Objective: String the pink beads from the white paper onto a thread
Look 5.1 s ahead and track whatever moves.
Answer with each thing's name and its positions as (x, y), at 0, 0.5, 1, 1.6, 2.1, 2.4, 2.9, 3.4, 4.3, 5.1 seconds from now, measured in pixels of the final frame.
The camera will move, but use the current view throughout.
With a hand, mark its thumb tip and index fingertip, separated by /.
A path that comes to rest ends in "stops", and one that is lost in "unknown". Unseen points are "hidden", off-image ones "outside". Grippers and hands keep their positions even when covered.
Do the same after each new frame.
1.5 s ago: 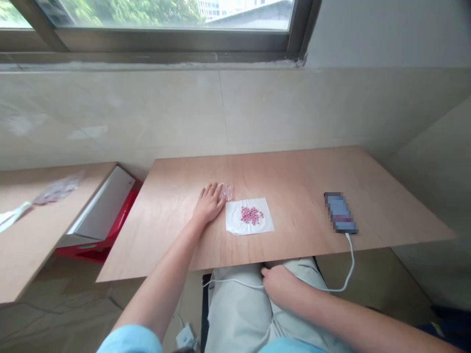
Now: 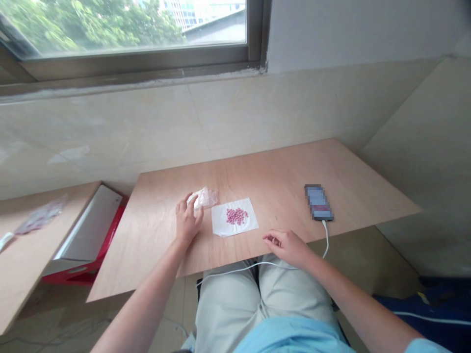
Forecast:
left hand: (201, 207)/(200, 196) (251, 294)/(253, 283) (248, 292)/(251, 291) (263, 303)/(264, 299) (261, 297)/(263, 291) (260, 295)/(262, 289) (254, 283)/(258, 280) (253, 283)/(257, 284) (254, 280)/(255, 281) (194, 220)/(197, 217)
right hand: (268, 242)/(263, 242) (264, 276)/(260, 271) (276, 269)/(280, 272) (268, 288)/(268, 286) (264, 286)/(263, 285) (263, 283)/(261, 283) (258, 277)/(258, 279) (261, 283)/(260, 284) (260, 279)/(259, 282) (261, 266)/(277, 286)

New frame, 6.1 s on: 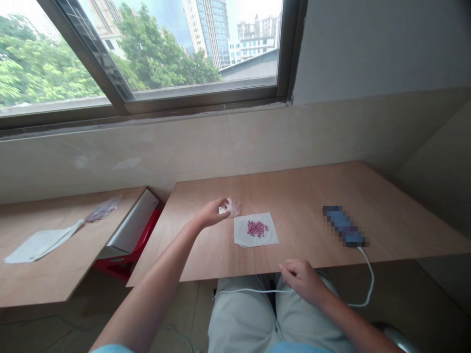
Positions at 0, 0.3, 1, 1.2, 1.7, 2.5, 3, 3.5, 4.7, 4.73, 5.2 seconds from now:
small clear plastic bag: hidden (234, 220) (237, 243) (239, 243) (241, 245) (240, 246) (232, 241) (234, 244) (238, 243) stops
left hand: (228, 212)/(229, 205) (236, 226)/(238, 220) (246, 245)/(242, 241) (246, 245)/(242, 240) (247, 246)/(246, 244) (244, 248)/(246, 243) (241, 241)/(240, 238) (245, 243)/(246, 237) stops
right hand: (280, 264)/(292, 286) (282, 269)/(292, 286) (271, 230)/(271, 229) (270, 229)/(270, 230) (247, 238)/(246, 238) (259, 240)/(255, 238) (265, 236)/(265, 236) (239, 234)/(238, 235) (271, 231)/(269, 230) (271, 230)/(269, 229) (251, 228)/(250, 230)

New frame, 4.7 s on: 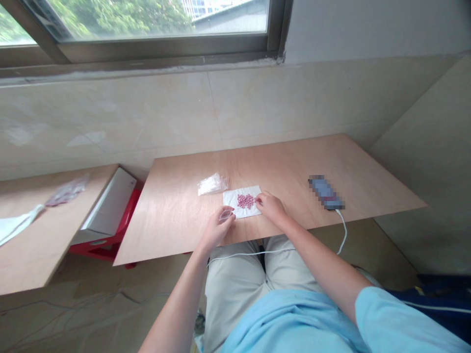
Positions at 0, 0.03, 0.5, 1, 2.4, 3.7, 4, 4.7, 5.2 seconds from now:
right hand: (259, 203)/(257, 202) (259, 202)/(257, 202) (240, 200)/(238, 203) (257, 203)/(256, 205) (260, 188)/(258, 190) (252, 205)/(251, 206) (255, 187)/(253, 190) (252, 209)/(251, 209) (250, 209)/(252, 208)

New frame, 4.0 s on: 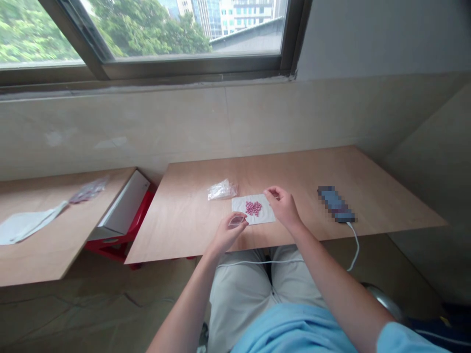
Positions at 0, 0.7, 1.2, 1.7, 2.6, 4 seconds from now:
small clear plastic bag: (238, 223) (236, 223) (235, 223) (239, 225) (261, 227) (277, 235)
left hand: (249, 222)/(247, 219) (245, 218)/(242, 214) (243, 217)/(240, 213) (249, 222)/(247, 217) (262, 227)/(270, 222) (274, 234)/(274, 236)
right hand: (266, 193)/(265, 197) (262, 215)/(261, 216) (259, 216)/(261, 215) (266, 195)/(265, 195) (268, 232)/(266, 230) (279, 233)/(277, 235)

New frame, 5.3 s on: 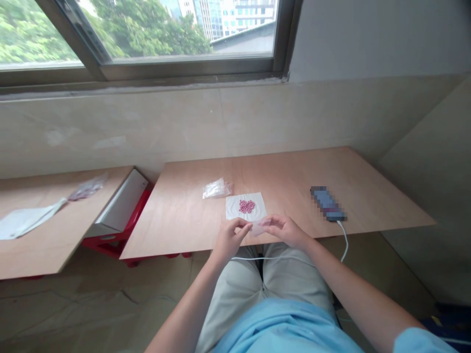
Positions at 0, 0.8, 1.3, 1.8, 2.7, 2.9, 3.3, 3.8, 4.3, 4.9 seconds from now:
small clear plastic bag: (259, 227) (288, 184) stops
small clear plastic bag: hidden hidden (215, 186) (231, 203) (238, 217) (230, 212) stops
left hand: (250, 225)/(250, 229) (226, 200)/(227, 198) (220, 194)/(218, 181) (237, 212)/(237, 200) (239, 222)/(241, 217) (234, 213)/(233, 208) stops
right hand: (266, 229)/(261, 223) (288, 193)/(286, 192) (270, 219)/(266, 221) (267, 232)/(260, 221) (246, 233)/(237, 221) (250, 203)/(246, 202) (247, 203)/(246, 204) (239, 202)/(237, 202) (243, 206)/(243, 206) (241, 203)/(240, 204)

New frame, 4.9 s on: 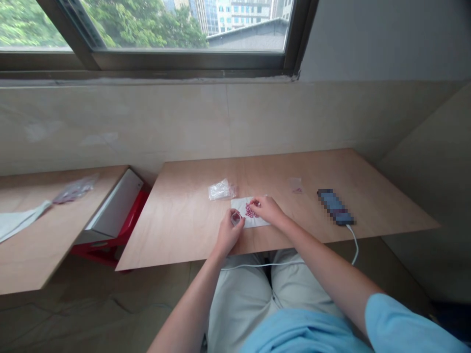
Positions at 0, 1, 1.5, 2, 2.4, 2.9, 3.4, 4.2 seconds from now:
small clear plastic bag: (236, 218) (238, 218) (239, 218) (240, 218) (239, 219) (242, 224) (241, 226) (238, 221)
left hand: (243, 219)/(240, 216) (244, 218)/(244, 215) (245, 219)/(245, 215) (235, 206)/(240, 203) (234, 205)/(238, 203) (242, 209)/(241, 206) (240, 207)/(244, 208) (247, 217)/(244, 215)
right hand: (250, 207)/(248, 208) (249, 211)/(249, 209) (245, 208)/(244, 210) (251, 220)/(247, 216) (246, 225)/(243, 227) (247, 230)/(243, 229) (245, 233)/(238, 237) (259, 217)/(260, 217)

